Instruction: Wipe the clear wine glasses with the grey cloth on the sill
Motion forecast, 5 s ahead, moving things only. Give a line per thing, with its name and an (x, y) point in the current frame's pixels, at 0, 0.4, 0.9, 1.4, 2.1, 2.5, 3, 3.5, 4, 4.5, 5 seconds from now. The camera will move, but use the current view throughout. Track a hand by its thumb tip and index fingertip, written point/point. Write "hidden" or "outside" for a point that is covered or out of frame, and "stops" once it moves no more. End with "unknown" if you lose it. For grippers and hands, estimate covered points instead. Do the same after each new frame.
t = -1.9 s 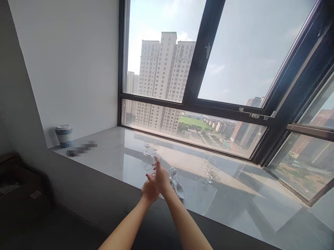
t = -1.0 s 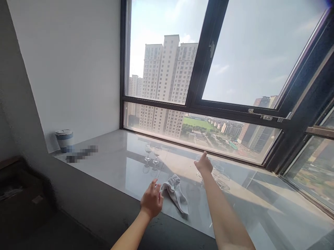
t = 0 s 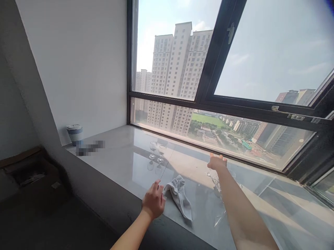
grey cloth: (178, 195) (178, 195) (172, 192) (180, 197) (181, 199) (183, 198) (182, 197) (184, 196) (185, 196) (188, 196) (167, 174)
clear wine glass: (161, 152) (161, 152) (161, 152) (161, 152) (161, 152) (162, 148) (165, 155) (167, 173) (167, 173) (167, 178) (166, 177)
left hand: (161, 195)/(164, 190) (161, 196)/(164, 190) (161, 193)/(164, 190) (162, 190)/(164, 188) (163, 164)/(162, 159) (164, 162)/(163, 155) (164, 170)/(165, 165) (166, 193)/(168, 185) (167, 195)/(169, 187) (165, 199)/(166, 195) (166, 201)/(166, 195)
right hand: (212, 167)/(210, 157) (207, 161)/(210, 154) (171, 188)/(174, 178) (184, 202)/(185, 191) (183, 201)/(187, 188) (182, 200)/(187, 186) (181, 200)/(187, 187) (185, 199)/(190, 189) (186, 199)/(191, 190) (190, 201)/(193, 191) (174, 174)/(170, 160)

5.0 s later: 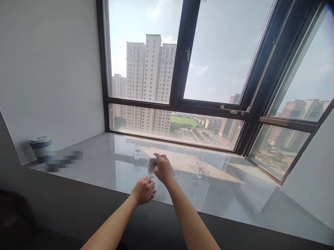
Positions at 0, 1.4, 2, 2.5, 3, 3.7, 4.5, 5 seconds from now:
grey cloth: (153, 165) (150, 167) (150, 163) (149, 162) (148, 165) (154, 182) (164, 175) (164, 175)
clear wine glass: (152, 170) (150, 174) (150, 173) (149, 173) (149, 170) (142, 177) (139, 171) (143, 167)
left hand: (154, 191)/(154, 186) (154, 192)/(155, 187) (153, 192)/(155, 187) (152, 192)/(153, 188) (153, 192)/(154, 188) (150, 186)/(153, 175) (151, 190)/(158, 180) (153, 191)/(158, 180)
right hand: (158, 165)/(154, 154) (149, 168)/(149, 161) (146, 168)/(148, 158) (146, 167)/(146, 158) (152, 159)/(152, 152) (161, 173)/(162, 169) (142, 176)/(147, 160) (143, 172)/(150, 156)

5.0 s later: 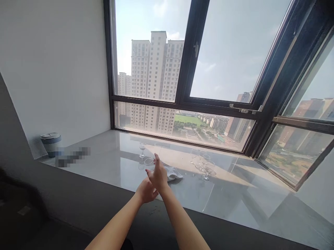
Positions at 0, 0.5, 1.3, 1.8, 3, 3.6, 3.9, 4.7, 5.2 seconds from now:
grey cloth: (173, 174) (173, 174) (173, 174) (173, 174) (169, 173) (170, 170) (170, 171) (170, 173) (153, 167)
clear wine glass: (149, 165) (192, 164) (197, 164) (197, 168) hidden hidden hidden hidden hidden
clear wine glass: (142, 148) (142, 148) (142, 148) (142, 148) (145, 147) (146, 147) (150, 157) (157, 169) (153, 171)
left hand: (158, 190)/(163, 178) (158, 189)/(163, 179) (158, 190)/(162, 181) (159, 192)/(161, 182) (150, 159)/(149, 157) (150, 157)/(148, 153) (152, 168)/(152, 166) (161, 188)/(160, 183) (160, 188)/(159, 186)
right hand: (149, 170)/(155, 154) (185, 157)/(191, 146) (192, 159)/(195, 150) (195, 159)/(196, 152) (164, 178)/(168, 169) (164, 178)/(168, 170) (166, 178)/(169, 169) (173, 175)/(176, 168) (157, 167)/(155, 153)

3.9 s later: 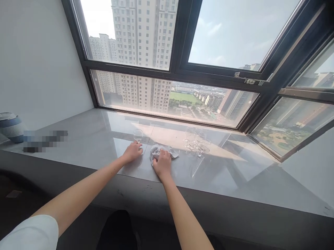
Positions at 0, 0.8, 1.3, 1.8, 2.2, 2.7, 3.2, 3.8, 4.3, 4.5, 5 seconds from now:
grey cloth: (160, 153) (160, 154) (139, 151) (137, 148) (138, 149) (138, 149) (141, 149) (144, 150) (162, 141) (153, 159) (151, 161)
clear wine glass: (138, 138) (145, 152) (141, 154) (140, 152) (139, 151) (140, 152) (143, 155) (145, 153) stops
left hand: (142, 150)/(142, 147) (151, 170)/(150, 164) (150, 170)/(150, 167) (150, 170)/(151, 166) (147, 171)/(152, 167) (147, 173)/(152, 167) (147, 174)/(151, 169) (148, 174)/(152, 167) (148, 171)/(151, 165) (147, 172)/(150, 167) (144, 166)/(148, 163)
right hand: (157, 159)/(160, 150) (164, 156)/(168, 149) (145, 151)/(142, 135) (140, 148)/(142, 134) (145, 149)/(142, 135) (146, 147)/(141, 134) (142, 149)/(140, 137) (143, 144)/(144, 136) (168, 134)/(171, 130) (158, 153)/(160, 147) (154, 157)/(157, 150)

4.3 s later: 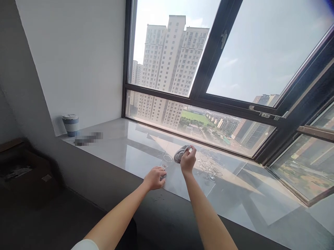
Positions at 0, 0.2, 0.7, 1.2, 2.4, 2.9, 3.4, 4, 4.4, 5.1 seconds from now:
grey cloth: (181, 154) (169, 169) (167, 171) (164, 169) (163, 163) (163, 163) (163, 163) (163, 163) (163, 163) (186, 179)
clear wine glass: (167, 160) (165, 161) (165, 161) (159, 157) (159, 155) (189, 156) (205, 163) (205, 163) (204, 165) (204, 165)
left hand: (165, 179)/(168, 175) (164, 180)/(167, 176) (162, 174)/(165, 173) (160, 169)/(162, 167) unknown
right hand: (188, 149)/(189, 146) (175, 164)/(177, 160) (172, 168)/(174, 162) (167, 167)/(169, 161) (158, 161)/(167, 148) (186, 151)/(198, 148) (202, 166)/(214, 164) (204, 166)/(215, 164) (190, 173)/(195, 165) (189, 187)/(190, 176)

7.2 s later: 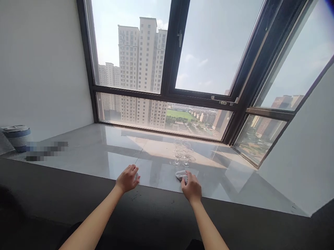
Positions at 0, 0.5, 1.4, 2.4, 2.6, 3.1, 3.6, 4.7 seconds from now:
clear wine glass: (178, 156) (178, 156) (178, 156) (178, 156) (178, 156) (178, 153) (139, 139) (128, 140)
left hand: (138, 177)/(139, 173) (138, 176)/(138, 175) (138, 176)/(137, 176) (145, 167)/(142, 172) (164, 161)/(163, 159) (178, 162)/(177, 162) (142, 146)/(139, 149) (131, 147)/(119, 145)

